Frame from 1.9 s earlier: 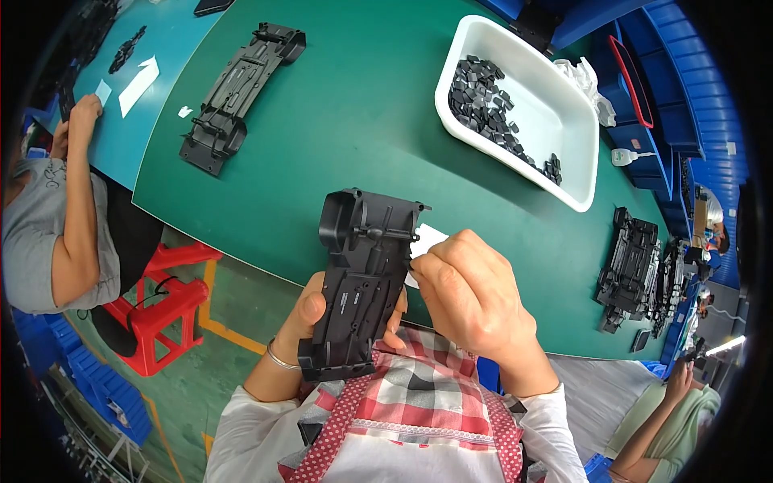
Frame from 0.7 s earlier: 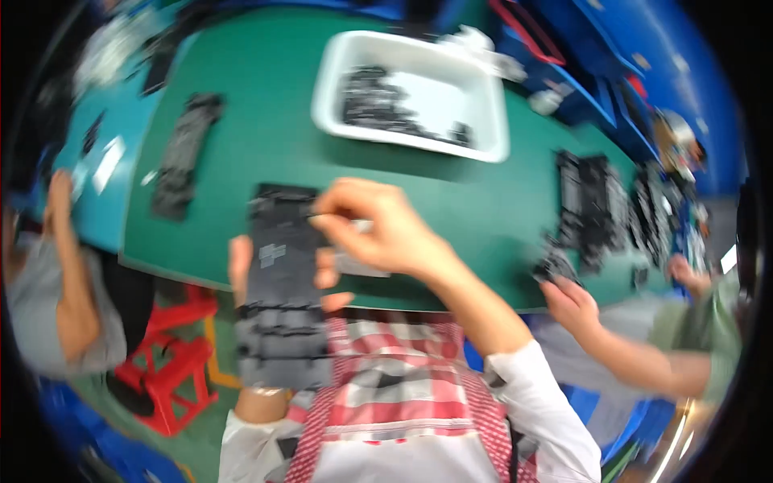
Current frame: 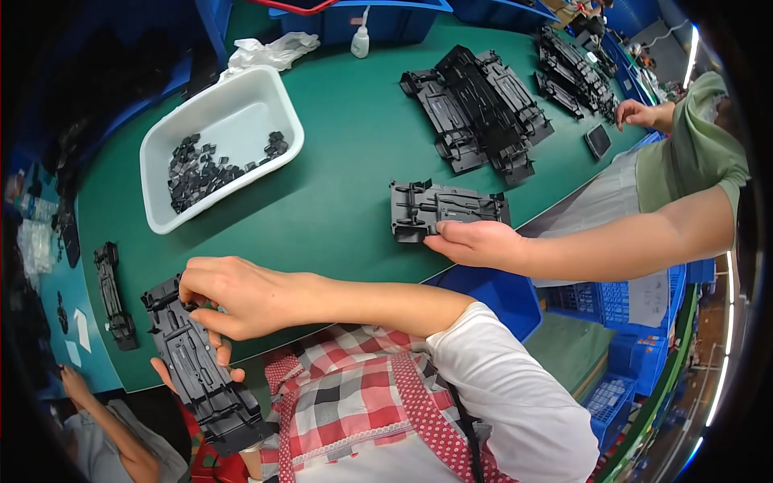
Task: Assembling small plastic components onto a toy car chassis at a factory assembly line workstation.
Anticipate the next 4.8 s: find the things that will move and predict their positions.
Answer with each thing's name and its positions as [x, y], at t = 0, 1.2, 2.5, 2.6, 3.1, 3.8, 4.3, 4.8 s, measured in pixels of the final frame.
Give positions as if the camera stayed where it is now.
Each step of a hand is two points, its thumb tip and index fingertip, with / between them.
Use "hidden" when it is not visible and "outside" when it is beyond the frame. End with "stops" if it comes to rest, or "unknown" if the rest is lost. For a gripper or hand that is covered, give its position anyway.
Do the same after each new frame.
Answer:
black toy car chassis: [203, 362] [190, 352] [235, 318] [236, 321] [234, 347] [193, 326] [226, 226] [444, 104]
left hand: [148, 351]/[198, 315] [142, 347]/[203, 324] [185, 321]/[253, 282] [183, 325]/[256, 288] [197, 378]/[262, 319] [169, 369]/[197, 292] [200, 397]/[168, 279] [196, 392]/[182, 310]
right hand: [201, 311]/[200, 303] [285, 340]/[307, 327] [300, 330]/[284, 295] [293, 309]/[286, 288] [261, 311]/[245, 301] [254, 379]/[214, 279] [303, 286]/[301, 163] [436, 130]/[470, 90]

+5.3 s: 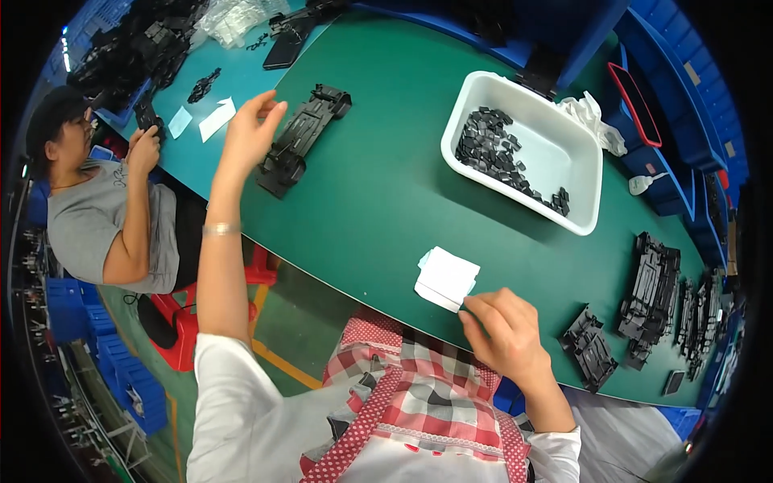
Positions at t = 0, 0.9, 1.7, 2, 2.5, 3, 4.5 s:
black toy car chassis: [303, 136] [345, 274] [375, 285] [354, 285] [394, 282] [378, 280] [381, 276]
black toy car chassis: [589, 348] [588, 348] [609, 332] [603, 310] [604, 289] [600, 303] [600, 303]
left hand: [283, 102]/[274, 91] [317, 233]/[373, 255] [351, 242]/[400, 257] [326, 236]/[378, 244] [352, 238]/[427, 261] [344, 238]/[402, 237] [357, 246]/[411, 251]
right hand: [469, 313]/[474, 302] [573, 369]/[618, 326] [583, 343]/[641, 327] [582, 326]/[635, 304] [599, 291]/[634, 274] [534, 259]/[538, 246] [466, 283]/[468, 286]

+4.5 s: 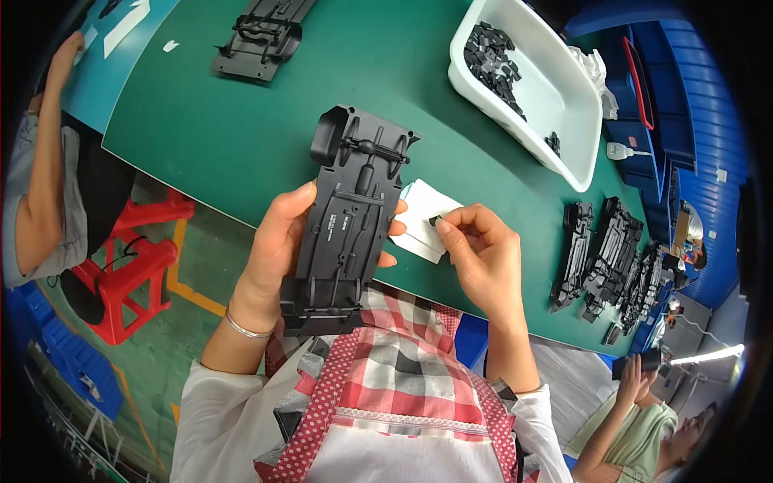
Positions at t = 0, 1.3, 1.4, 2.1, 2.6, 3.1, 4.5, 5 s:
black toy car chassis: [345, 222] [348, 222] [348, 222] [342, 228] [337, 239] stops
small black plastic piece: [436, 221] [431, 223] [431, 224] [444, 189] [355, 157] [349, 154] [344, 158] [343, 172]
left hand: [307, 177]/[382, 182] [311, 175]/[384, 176] [311, 174]/[384, 177] [308, 173]/[380, 182] [305, 172]/[386, 197] [298, 170]/[382, 192] [298, 168]/[378, 195] [307, 183]/[378, 203]
right hand: [444, 224]/[444, 226] [443, 231]/[446, 230] [444, 231]/[446, 230] [450, 197]/[450, 197] [369, 160]/[365, 154] [361, 163]/[360, 154] [361, 167]/[361, 158] [360, 185]/[363, 160]

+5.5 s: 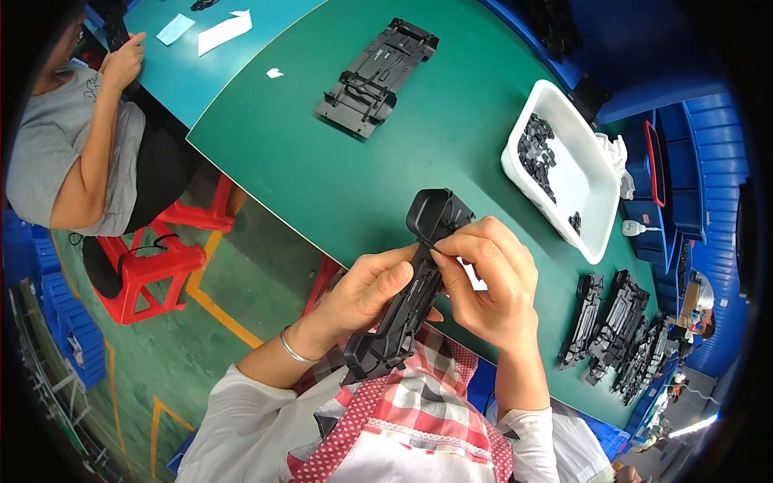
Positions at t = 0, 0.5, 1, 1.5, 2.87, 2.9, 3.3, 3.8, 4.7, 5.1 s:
black toy car chassis: [408, 287] [400, 289] [393, 279] [404, 282] [373, 254] [375, 255] [398, 259] [396, 264] [411, 263] [409, 264]
small black plastic piece: hidden hidden hidden hidden [587, 211] [588, 212] [556, 253] [517, 267] [481, 283] [472, 282]
left hand: [407, 265]/[444, 253] [399, 235]/[441, 262] [381, 211]/[439, 232] [399, 216]/[447, 233] [345, 184]/[421, 216] [348, 185]/[423, 218] [375, 197]/[444, 226] [377, 194]/[450, 222] [385, 196]/[454, 227] [387, 195]/[455, 226]
right hand: [438, 256]/[447, 247] [440, 237]/[446, 229] [425, 213]/[429, 204] [434, 209]/[437, 204] [587, 207]/[585, 199] [588, 208]/[586, 200] [562, 256]/[561, 244] [516, 274]/[518, 258] [485, 288]/[486, 286] [479, 286]/[484, 287]

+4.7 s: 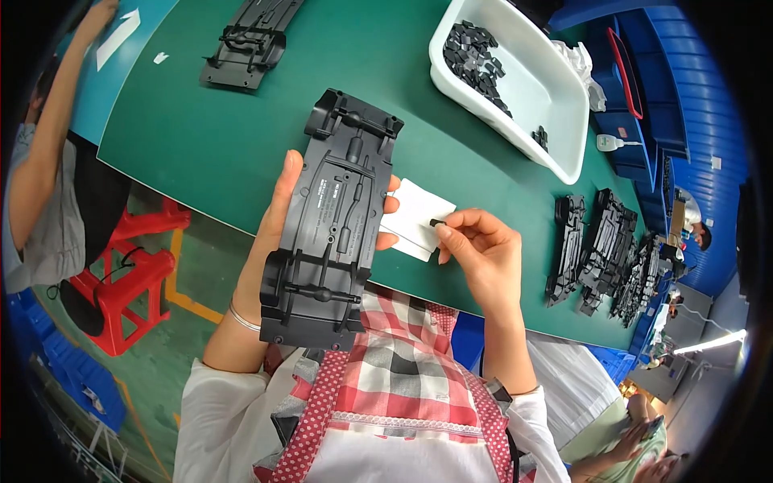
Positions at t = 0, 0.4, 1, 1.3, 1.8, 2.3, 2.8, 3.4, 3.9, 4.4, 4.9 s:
small black plastic piece: [436, 223] [425, 223] [425, 221] [424, 220] [421, 221] [422, 223] [422, 224] [390, 157] stops
right hand: [441, 228]/[442, 226] [433, 227]/[440, 227] [437, 228]/[440, 224] [438, 226]/[439, 220] [435, 226]/[433, 223] [435, 228]/[433, 221] [439, 228]/[435, 220] [409, 160]/[405, 148] [404, 169]/[399, 156] stops

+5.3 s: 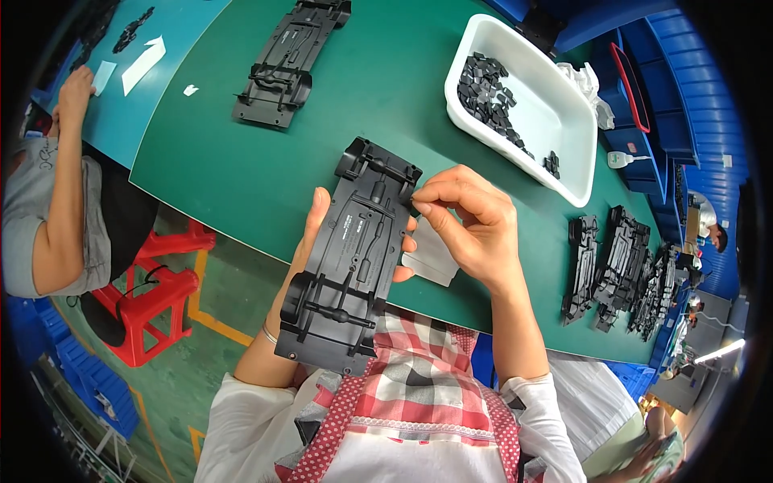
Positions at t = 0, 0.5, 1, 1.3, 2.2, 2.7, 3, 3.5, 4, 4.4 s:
black toy car chassis: [351, 254] [348, 256] [347, 257] [337, 258] [466, 292] [538, 290] [537, 290] [613, 346] hidden hidden
black toy car chassis: [580, 269] [580, 269] [580, 269] [580, 269] [580, 269] [579, 253] [607, 263] [644, 224] [159, 164] [142, 155]
left hand: [311, 182]/[400, 199] [306, 181]/[400, 200] [309, 181]/[397, 202] [281, 184]/[375, 200] [376, 178]/[447, 221] [558, 262]/[541, 261] [548, 254]/[550, 264] [589, 271]/[593, 218] [156, 181]/[156, 169] [136, 172]/[140, 161]
right hand: [424, 206]/[418, 196] [419, 206]/[416, 197] [420, 208]/[414, 200] [406, 210]/[402, 200] [533, 270]/[545, 261] [565, 277]/[608, 248] [587, 277]/[637, 261] [599, 258]/[680, 221] [174, 183]/[142, 104] [121, 158]/[108, 152]

